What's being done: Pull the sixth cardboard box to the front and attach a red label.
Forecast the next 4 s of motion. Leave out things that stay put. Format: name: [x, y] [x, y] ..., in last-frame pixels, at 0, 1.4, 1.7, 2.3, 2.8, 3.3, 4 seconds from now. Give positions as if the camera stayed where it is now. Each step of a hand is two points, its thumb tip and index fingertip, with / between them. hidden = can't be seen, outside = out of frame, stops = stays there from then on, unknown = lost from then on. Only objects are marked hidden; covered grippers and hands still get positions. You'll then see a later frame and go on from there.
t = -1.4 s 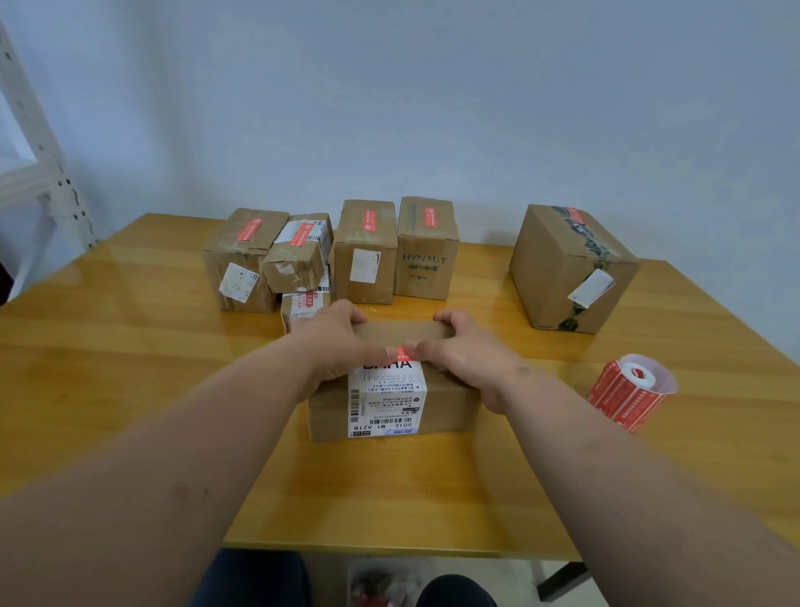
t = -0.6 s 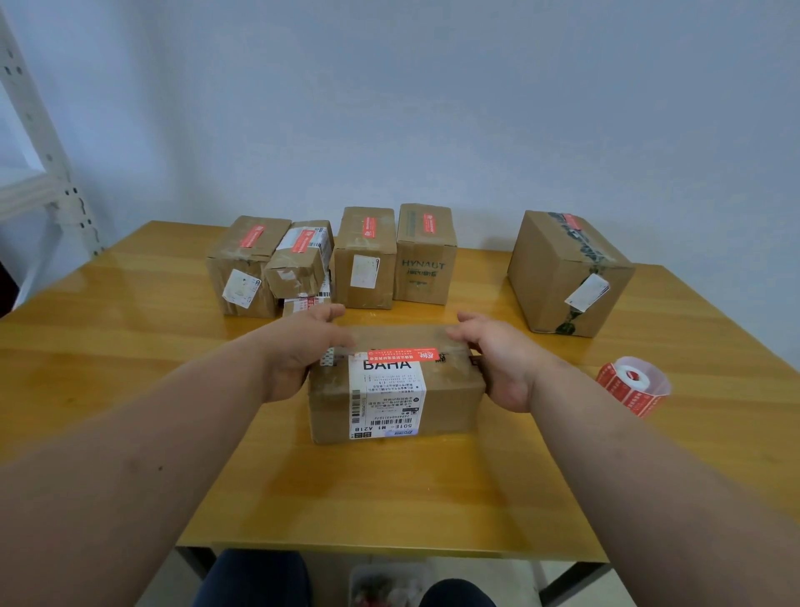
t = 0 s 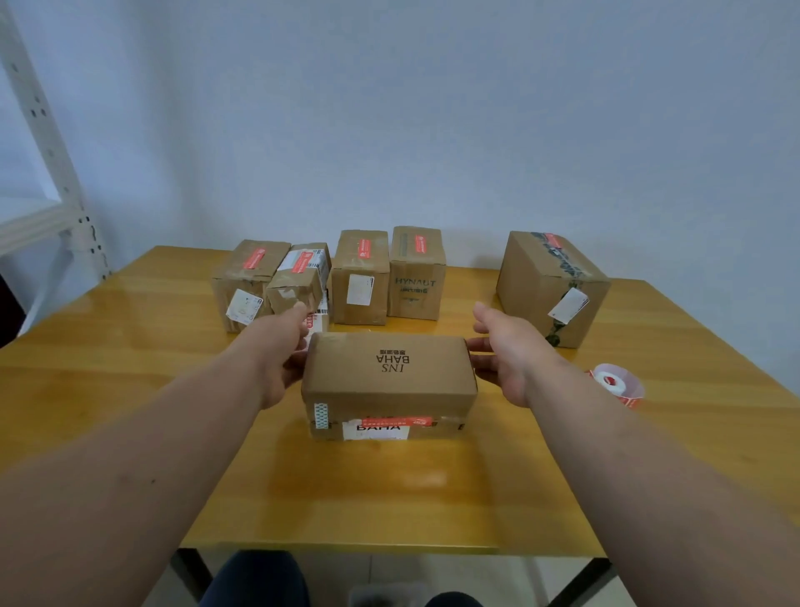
left hand: [307, 307]/[319, 334] [396, 387]/[378, 340] stops
right hand: [474, 306]/[465, 331] [454, 358]/[458, 368] [457, 357]/[464, 367] [457, 342]/[464, 358] [459, 355]/[468, 368] [460, 349]/[469, 361] [445, 349]/[462, 358]

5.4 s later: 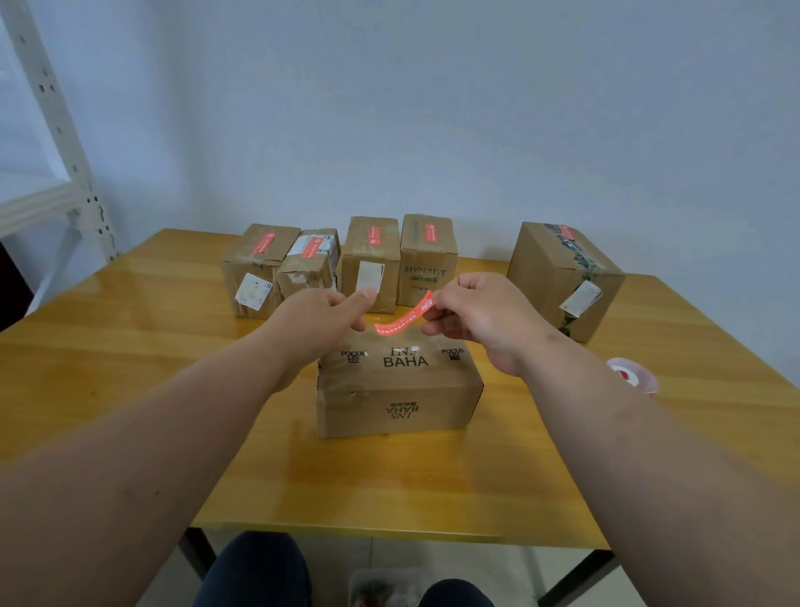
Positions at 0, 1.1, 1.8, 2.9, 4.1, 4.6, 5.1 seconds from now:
red label: [406, 320] [404, 334] [401, 347] [401, 351] stops
left hand: [374, 290]/[372, 330] [380, 335]/[367, 342] [381, 347]/[365, 353] [383, 350]/[368, 346] [369, 351]/[371, 322] [371, 348]/[370, 320] [388, 339]/[373, 325]
right hand: [436, 302]/[431, 312] [431, 318]/[437, 331] [430, 342]/[440, 358] [422, 350]/[433, 355] [446, 354]/[436, 321] [437, 347]/[435, 323] [414, 337]/[433, 322]

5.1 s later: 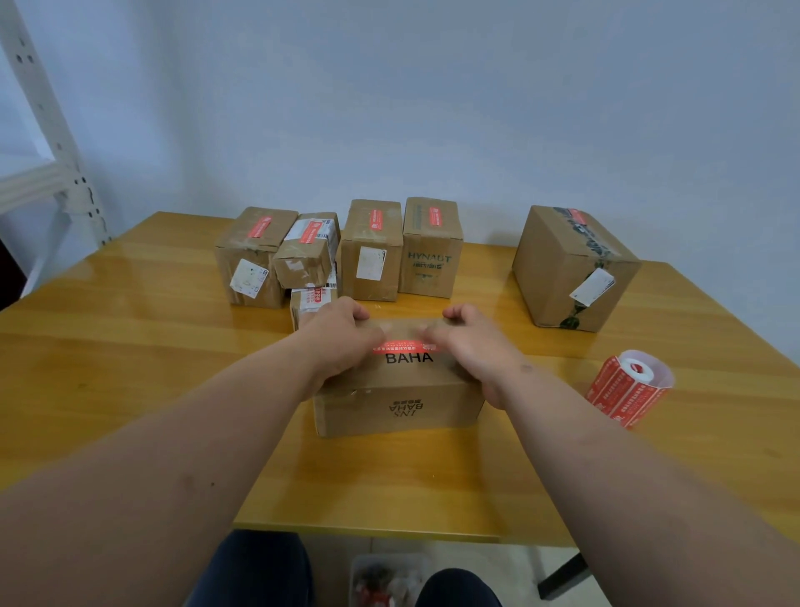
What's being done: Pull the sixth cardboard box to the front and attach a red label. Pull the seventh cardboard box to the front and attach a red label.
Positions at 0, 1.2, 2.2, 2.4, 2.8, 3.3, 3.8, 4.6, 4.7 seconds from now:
BAHA cardboard box: [400, 380] [511, 351] [509, 251] [516, 250] [510, 241] stops
large cardboard box with green-patterned tape: [574, 268] [574, 268] [574, 268] [574, 268] [572, 270] [542, 183] [420, 355] stops
red label: [404, 347] [512, 320] [506, 243] [509, 241] [502, 234] [498, 237] stops
red label: [578, 217] [578, 217] [578, 217] [578, 217] [584, 216] [582, 102] [391, 283] [388, 291] [388, 291]
left hand: [390, 330]/[374, 314] [442, 308]/[440, 285] [483, 286]/[477, 268] [495, 289]/[512, 259] [496, 292]/[489, 252] [461, 210]/[444, 192] [411, 287]/[405, 262] [395, 311]/[395, 283] [397, 310]/[395, 284]
right hand: [417, 328]/[437, 311] [475, 343]/[526, 316] [516, 250]/[521, 234] [542, 244]/[579, 217] [559, 258]/[602, 235] [567, 206]/[625, 166] [488, 374]/[470, 286] [428, 287]/[419, 288] [427, 287]/[419, 285]

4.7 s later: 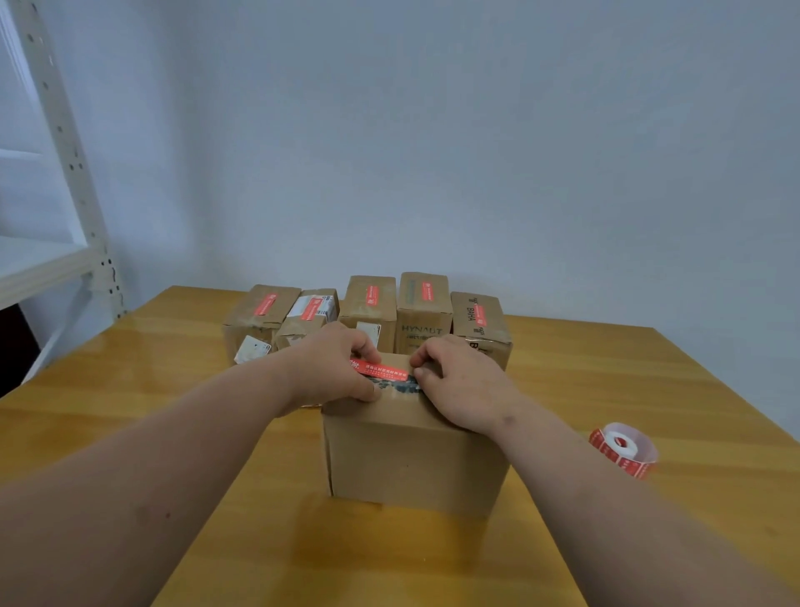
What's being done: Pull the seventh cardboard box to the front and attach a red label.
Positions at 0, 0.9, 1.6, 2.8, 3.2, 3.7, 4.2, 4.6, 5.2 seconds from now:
red label: [380, 370] [375, 370] [378, 371] [420, 315] [409, 336] [409, 367] [411, 376] stops
left hand: [387, 389]/[387, 363] [333, 351]/[348, 352] [345, 348]/[349, 357] [381, 303]/[391, 289] [381, 323]/[388, 309] [384, 355]/[393, 334] [388, 359]/[397, 336] [390, 364]/[400, 338] [385, 364]/[390, 329]
right hand: [415, 366]/[408, 364] [418, 364]/[409, 366] [419, 365]/[410, 366] [474, 333]/[444, 328] [431, 317]/[439, 339] [432, 364]/[434, 353] [433, 370]/[433, 358] [432, 371]/[434, 359] [438, 376]/[442, 363]

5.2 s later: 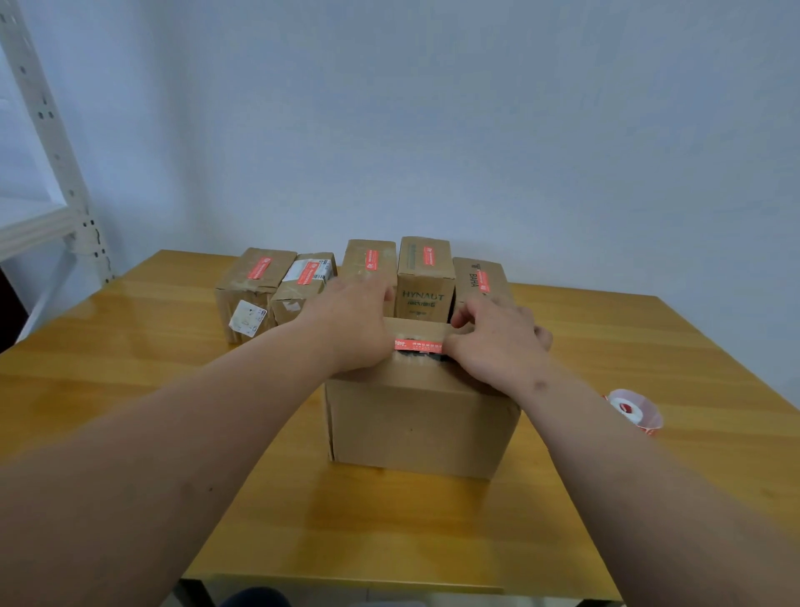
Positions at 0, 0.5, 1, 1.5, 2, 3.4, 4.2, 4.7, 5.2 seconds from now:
large cardboard box with green-patterned tape: [419, 399] [419, 399] [419, 399] [419, 399] [419, 399] [419, 400] [410, 368] [407, 373] [407, 376]
red label: [418, 345] [415, 352] [421, 350] [421, 350] [421, 350] [419, 350] [412, 365] hidden hidden
red label: hidden hidden hidden hidden hidden hidden hidden [361, 310] [356, 348]
left hand: [387, 328]/[392, 292] [422, 333]/[388, 310] [405, 336]/[391, 307] [400, 336]/[387, 312] [398, 333]/[389, 312] [387, 337]/[389, 313] [320, 275]/[337, 303] [310, 277]/[323, 313] [332, 323]/[333, 320]
right hand: [442, 341]/[446, 328] [412, 336]/[445, 317] [446, 355]/[440, 321] [447, 337]/[444, 322] [442, 349]/[442, 324] [440, 344]/[437, 323] [499, 283]/[484, 320] [499, 291]/[480, 334] [486, 330]/[483, 346]

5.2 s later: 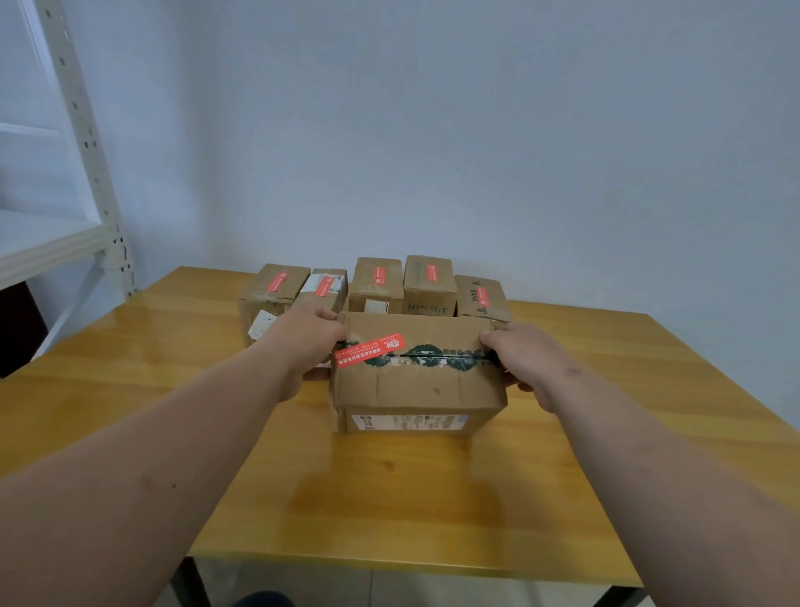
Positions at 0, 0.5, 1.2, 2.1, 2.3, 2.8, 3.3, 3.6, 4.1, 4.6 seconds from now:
large cardboard box with green-patterned tape: [416, 373] [423, 407] stops
red label: [370, 349] [380, 347] [382, 352] [383, 351] [385, 351] [388, 349] [391, 342] [393, 339] [400, 333] [417, 259]
left hand: [349, 327]/[349, 325] [344, 337]/[341, 347] [340, 348]/[338, 358] [347, 337]/[341, 350] [353, 331]/[350, 341] [363, 330]/[362, 342] [367, 322]/[370, 333] [371, 321]/[376, 331] [380, 317]/[385, 326] [389, 270]/[391, 278]
right hand: [485, 335]/[484, 349] [445, 343]/[440, 322] [442, 350]/[436, 341] [441, 350]/[437, 343] [441, 349]/[437, 343] [442, 351]/[434, 344] [440, 348]/[434, 346] [441, 349]/[434, 345] [444, 349]/[434, 345] [449, 292]/[434, 299]

